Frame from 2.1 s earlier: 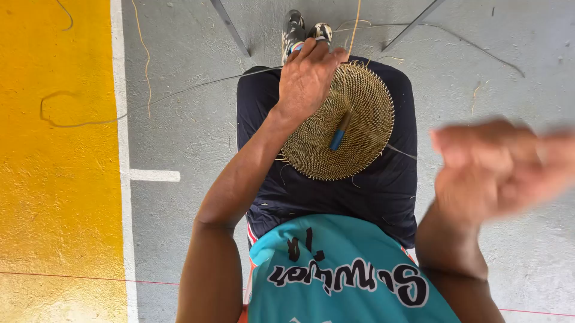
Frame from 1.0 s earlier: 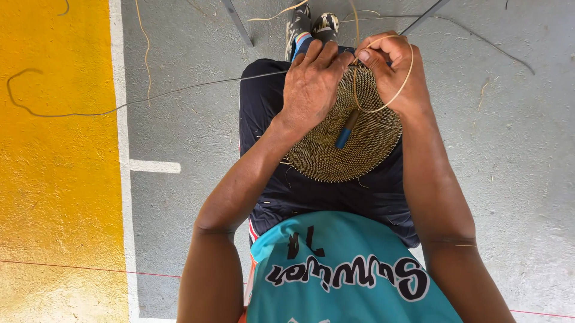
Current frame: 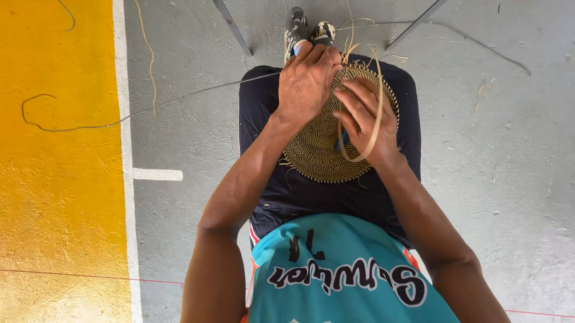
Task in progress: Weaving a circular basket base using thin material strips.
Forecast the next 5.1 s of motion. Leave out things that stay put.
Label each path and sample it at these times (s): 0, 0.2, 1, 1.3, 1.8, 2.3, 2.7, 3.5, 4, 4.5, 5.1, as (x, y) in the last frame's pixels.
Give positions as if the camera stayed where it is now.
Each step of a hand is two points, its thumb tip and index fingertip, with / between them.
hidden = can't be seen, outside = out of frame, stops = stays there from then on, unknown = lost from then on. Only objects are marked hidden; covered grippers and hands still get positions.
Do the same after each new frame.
long pale weaving strip: (368, 151) (367, 100) (354, 205) (356, 218) (362, 208) (314, 120) (360, 22) (306, 143) (364, 133) (366, 130) (354, 111)
left hand: (340, 67)/(330, 64) (338, 70)/(328, 65) (338, 72)/(331, 71) (339, 72)/(331, 72) (337, 67)/(327, 69) (335, 65)/(329, 65) (331, 60)/(330, 59) (324, 72)/(328, 63) (330, 86)/(337, 72) (333, 83)/(334, 75) (333, 75)/(333, 69)
right hand: (332, 119)/(340, 90) (335, 102)/(337, 98) (324, 215)/(327, 208) (330, 231)/(332, 224) (390, 148)/(385, 135) (361, 46)/(352, 46) (342, 71)/(343, 65) (321, 70)/(321, 62) (354, 63)/(350, 60) (345, 72)/(346, 70) (362, 74)/(356, 63)

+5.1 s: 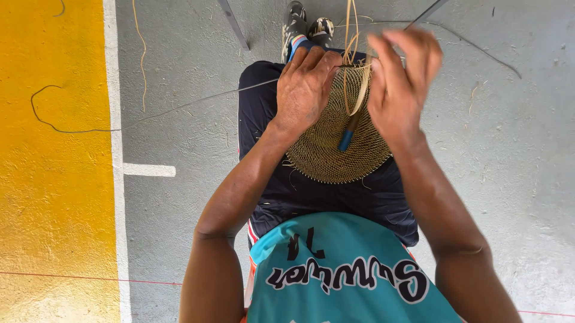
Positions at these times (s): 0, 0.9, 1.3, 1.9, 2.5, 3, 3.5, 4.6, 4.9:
long pale weaving strip: (358, 106) (367, 166) (397, 172) (363, 164) (402, 132) (355, 174) (348, 90) (297, 130) (284, 134)
left hand: (337, 69)/(336, 62) (339, 62)/(334, 62) (339, 62)/(336, 60) (334, 71)/(351, 54) (329, 66)/(344, 54) (328, 59)/(342, 50) (337, 58)/(329, 54) (348, 63)/(339, 59) (342, 64)/(337, 60)
right hand: (366, 68)/(361, 56) (386, 37)/(392, 27) (383, 11)/(373, 12) (362, 31)/(359, 42) (372, 27)/outside (335, 146)/(327, 144) (327, 100)/(328, 96) (380, 76)/(388, 58) (350, 84)/(356, 73)

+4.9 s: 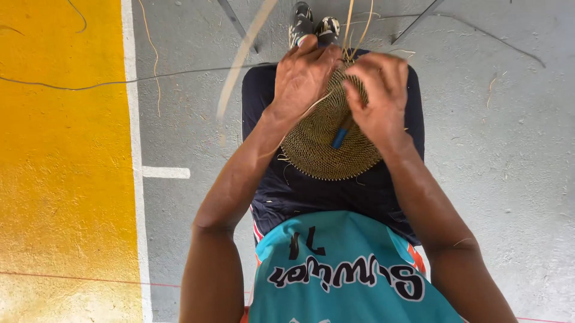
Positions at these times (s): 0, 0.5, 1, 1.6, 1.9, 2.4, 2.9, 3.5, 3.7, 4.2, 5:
round woven basket base: (338, 120) (340, 123) (340, 125) (342, 127) (341, 128) (343, 126) (343, 124) (343, 130) (343, 133) stops
long pale weaving strip: (283, 135) (369, 193) (340, 219) (324, 98) (318, 78) (283, 192) (283, 206) (304, 200) (269, 157) (262, 175) (264, 163)
pale weaving strip: (367, 25) (367, 25) (367, 25) (367, 25) (367, 25) (367, 25) (367, 25) (367, 25) (373, 43) (369, 35) (361, 57)
left hand: (337, 61)/(332, 58) (339, 65)/(332, 63) (340, 64)/(332, 62) (339, 66)/(334, 63) (338, 69)/(332, 69) (342, 66)/(333, 68) (339, 64)/(331, 65) (340, 71)/(333, 68) (339, 79)/(334, 74) (341, 78)/(333, 74) (340, 72)/(332, 73)
right hand: (346, 81)/(350, 70) (342, 105)/(344, 105) (325, 158)/(324, 162) (334, 97)/(337, 89) (340, 91)/(339, 89) (311, 186)/(305, 182) (311, 200)/(305, 201) (379, 126)/(371, 143) (372, 53)/(371, 63) (352, 64)/(353, 71) (342, 80)/(350, 79)

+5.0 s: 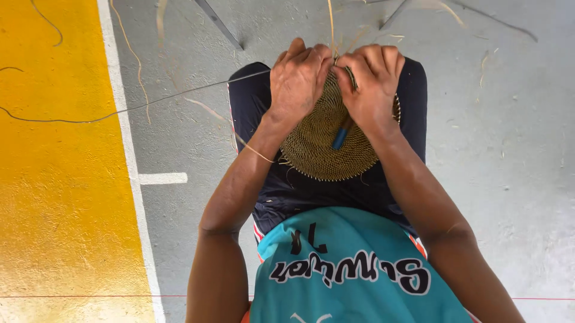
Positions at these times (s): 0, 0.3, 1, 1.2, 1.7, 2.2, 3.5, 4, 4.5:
long pale weaving strip: (262, 157) (283, 171) (279, 170) (278, 169) (278, 170) (270, 141) (339, 137) (335, 155) (336, 218)
pale weaving strip: (349, 40) (340, 57) (343, 87) (346, 91) (344, 107) (346, 110) hidden hidden hidden
left hand: (331, 59)/(324, 60) (330, 57)/(322, 59) (330, 56)/(323, 58) (331, 57)/(323, 61) (329, 57)/(322, 59) (326, 54)/(319, 56) (322, 56)/(328, 39) (323, 59)/(329, 37) (326, 61)/(333, 46)
right hand: (334, 67)/(342, 65) (338, 93)/(351, 90) (339, 115)/(341, 109) (346, 114)/(347, 109) (362, 122)/(358, 101) (325, 106)/(328, 100) (344, 169)/(332, 126) (331, 81)/(326, 78) (332, 112)/(334, 109)

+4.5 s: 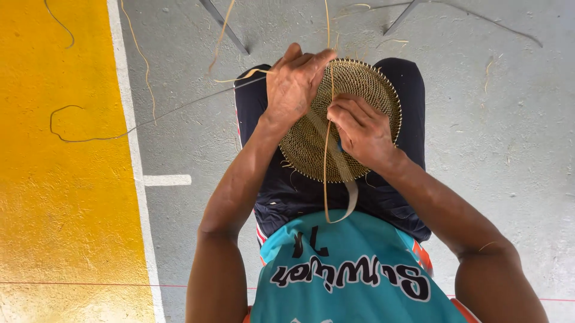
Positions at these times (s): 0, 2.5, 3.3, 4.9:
round woven basket base: (340, 120) (331, 134) (331, 134) (331, 120)
long pale weaving strip: (334, 221) (307, 166) (309, 181) (283, 146)
left hand: (324, 64)/(331, 50) (321, 108)/(329, 88) (330, 106)/(336, 102) (314, 67)/(312, 66)

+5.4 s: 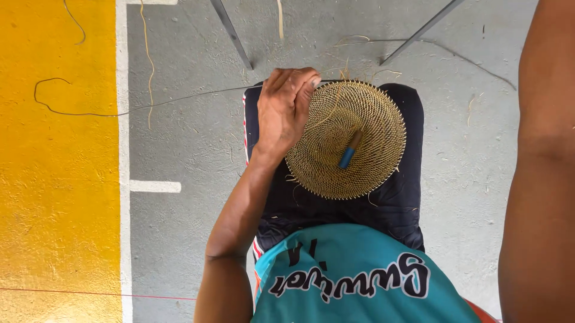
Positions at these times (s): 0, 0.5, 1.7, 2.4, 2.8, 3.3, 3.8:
long pale weaving strip: (323, 119) (303, 162) (375, 138) (377, 146) (381, 146) (309, 142) (284, 150)
small metal knife: hidden hidden (387, 128) (379, 141) (396, 133) (378, 139) (382, 126)
left hand: (319, 84)/(316, 77) (328, 97)/(329, 95) (362, 142)/(363, 154) (363, 145)/(367, 159) (363, 150)/(365, 163) (369, 145)/(364, 144) (364, 134)/(357, 132)

